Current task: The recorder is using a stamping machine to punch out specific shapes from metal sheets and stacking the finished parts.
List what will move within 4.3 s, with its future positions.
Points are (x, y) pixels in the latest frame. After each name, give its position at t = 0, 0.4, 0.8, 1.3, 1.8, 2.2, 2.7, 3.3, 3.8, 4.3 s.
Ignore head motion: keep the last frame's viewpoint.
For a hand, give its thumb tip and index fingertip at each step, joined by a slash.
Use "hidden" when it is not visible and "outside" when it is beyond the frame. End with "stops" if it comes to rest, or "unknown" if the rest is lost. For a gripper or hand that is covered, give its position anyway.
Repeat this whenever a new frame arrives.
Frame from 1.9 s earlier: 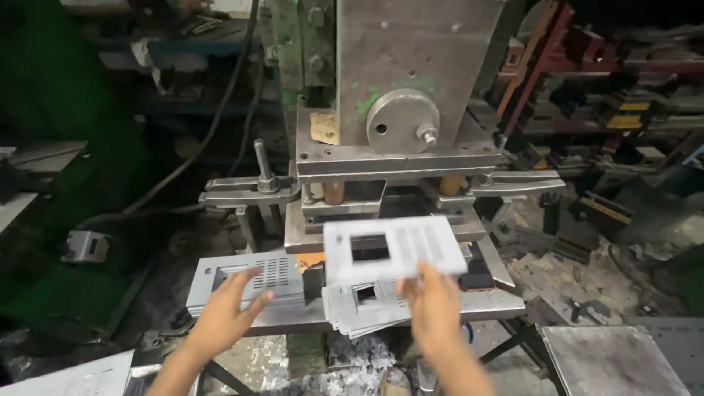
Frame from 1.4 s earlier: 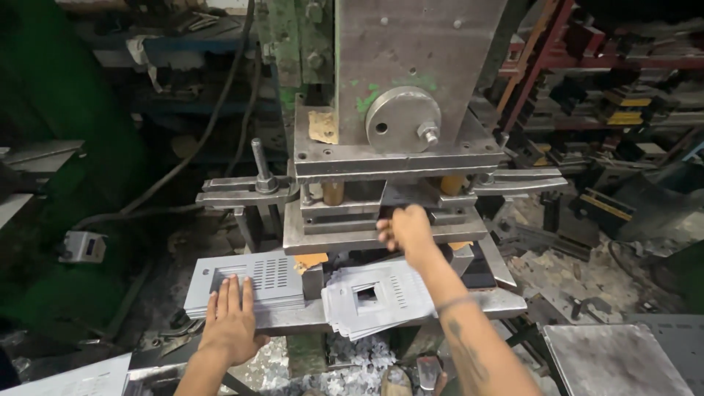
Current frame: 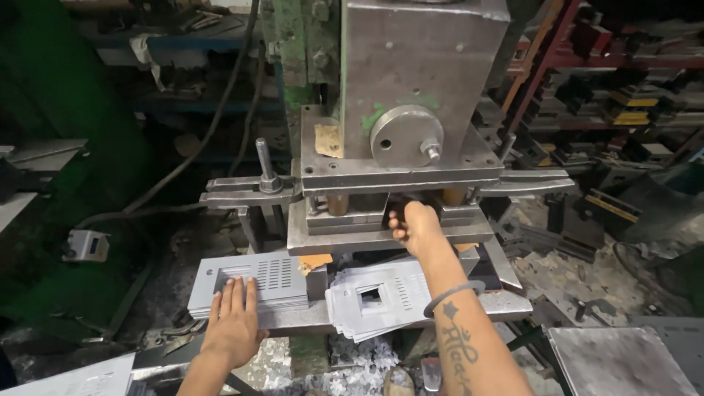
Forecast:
gray slotted metal plate: (409, 201) (396, 249) (388, 291) (388, 291) (388, 291) (388, 291) (388, 291) (388, 291) hidden hidden
gray slotted metal plate: (249, 279) (246, 277) (249, 298) (324, 339) (411, 206) (411, 195) (410, 194) (409, 200) (387, 279) (382, 293)
gray slotted metal plate: hidden hidden (244, 277) (244, 277) (244, 277) (244, 277) (244, 277) (244, 277) (241, 276) (304, 354)
left hand: (263, 333)/(247, 279) (224, 304)/(246, 275) (238, 347)/(255, 310) (327, 390)/(332, 341) (278, 318)/(261, 271) (264, 326)/(249, 276) (262, 326)/(248, 275) (240, 309)/(251, 276) (233, 299)/(242, 280) outside/(298, 349)
right hand: (405, 206)/(397, 205) (425, 267)/(420, 274) (370, 361)/(362, 362) (348, 348)/(340, 343) (416, 221)/(408, 221) (399, 208)/(389, 214) (398, 206)/(393, 210) (406, 205)/(397, 202) (416, 305)/(407, 315) (330, 370)/(324, 354)

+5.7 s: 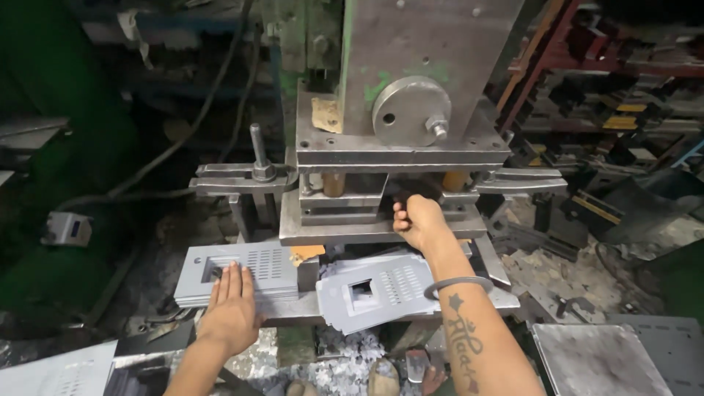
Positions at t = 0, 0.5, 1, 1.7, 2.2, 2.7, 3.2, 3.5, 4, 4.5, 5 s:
gray slotted metal plate: (412, 190) (409, 193) (405, 196) (377, 290) stops
gray slotted metal plate: (238, 270) (238, 270) (238, 270) (229, 306) (376, 272) (411, 208) (409, 193) (410, 190) (411, 193) stops
left hand: (260, 317)/(241, 270) (260, 317)/(241, 270) (252, 314)/(239, 270) (216, 350)/(220, 313) (288, 309)/(280, 262) (259, 313)/(228, 269) stops
right hand: (406, 207)/(400, 201) (394, 205)/(391, 206) (397, 203)/(389, 200) (368, 354)/(365, 365) (386, 290)/(380, 282) (400, 212)/(390, 216) (400, 205)/(394, 209) (404, 207)/(398, 204) (395, 206)/(393, 207) stops

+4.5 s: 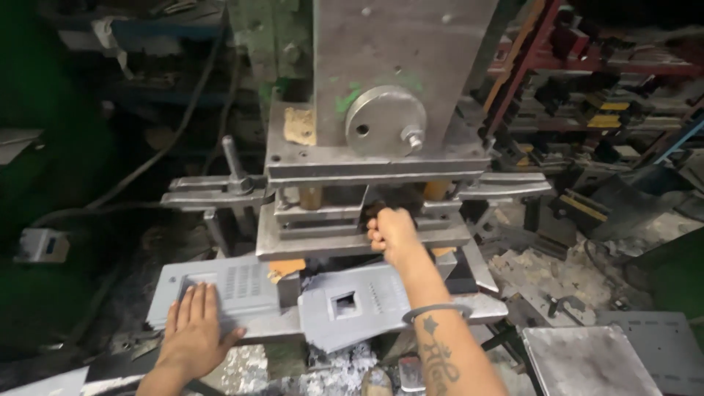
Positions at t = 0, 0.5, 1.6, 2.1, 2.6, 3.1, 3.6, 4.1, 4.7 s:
gray slotted metal plate: (391, 201) (386, 200) (369, 251) (367, 295) hidden hidden hidden hidden hidden
stack of notched gray metal plates: (359, 306) (359, 306) (359, 306) (359, 306) (365, 312) (386, 347) (400, 284) (390, 259) (393, 248)
left hand: (241, 326)/(204, 285) (240, 326)/(203, 285) (239, 325)/(201, 283) (370, 305)/(358, 277) (366, 297)/(349, 282) (364, 296)/(348, 297) (391, 273)/(374, 250) (386, 276)/(370, 237) (388, 258)/(364, 205)
right hand: (375, 212)/(375, 216) (376, 213)/(373, 214) (399, 274)/(389, 285) (385, 339)/(378, 356) (384, 320)/(360, 328) (397, 342)/(395, 338) (403, 304)/(401, 286) (390, 284)/(394, 261) (403, 252)/(415, 208)

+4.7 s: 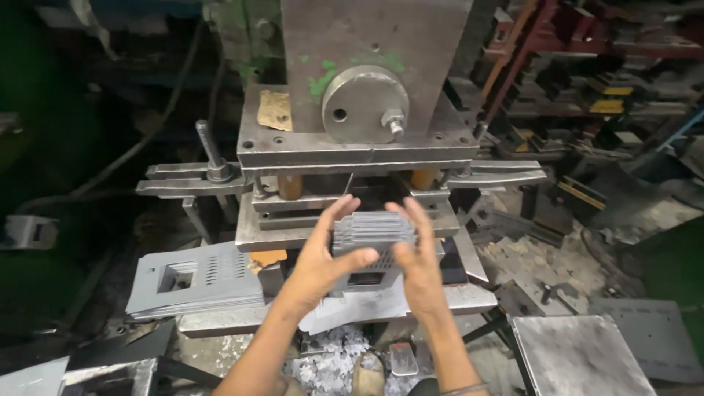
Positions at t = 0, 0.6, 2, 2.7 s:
stack of notched gray metal plates: (372, 250) (373, 256) (360, 283) (358, 280)
left hand: (374, 257)/(351, 199) (370, 258)/(356, 235) (335, 301)/(323, 280) (332, 289)/(300, 253)
right hand: (389, 250)/(405, 203) (385, 268)/(392, 238) (398, 293)/(406, 269) (394, 292)/(407, 258)

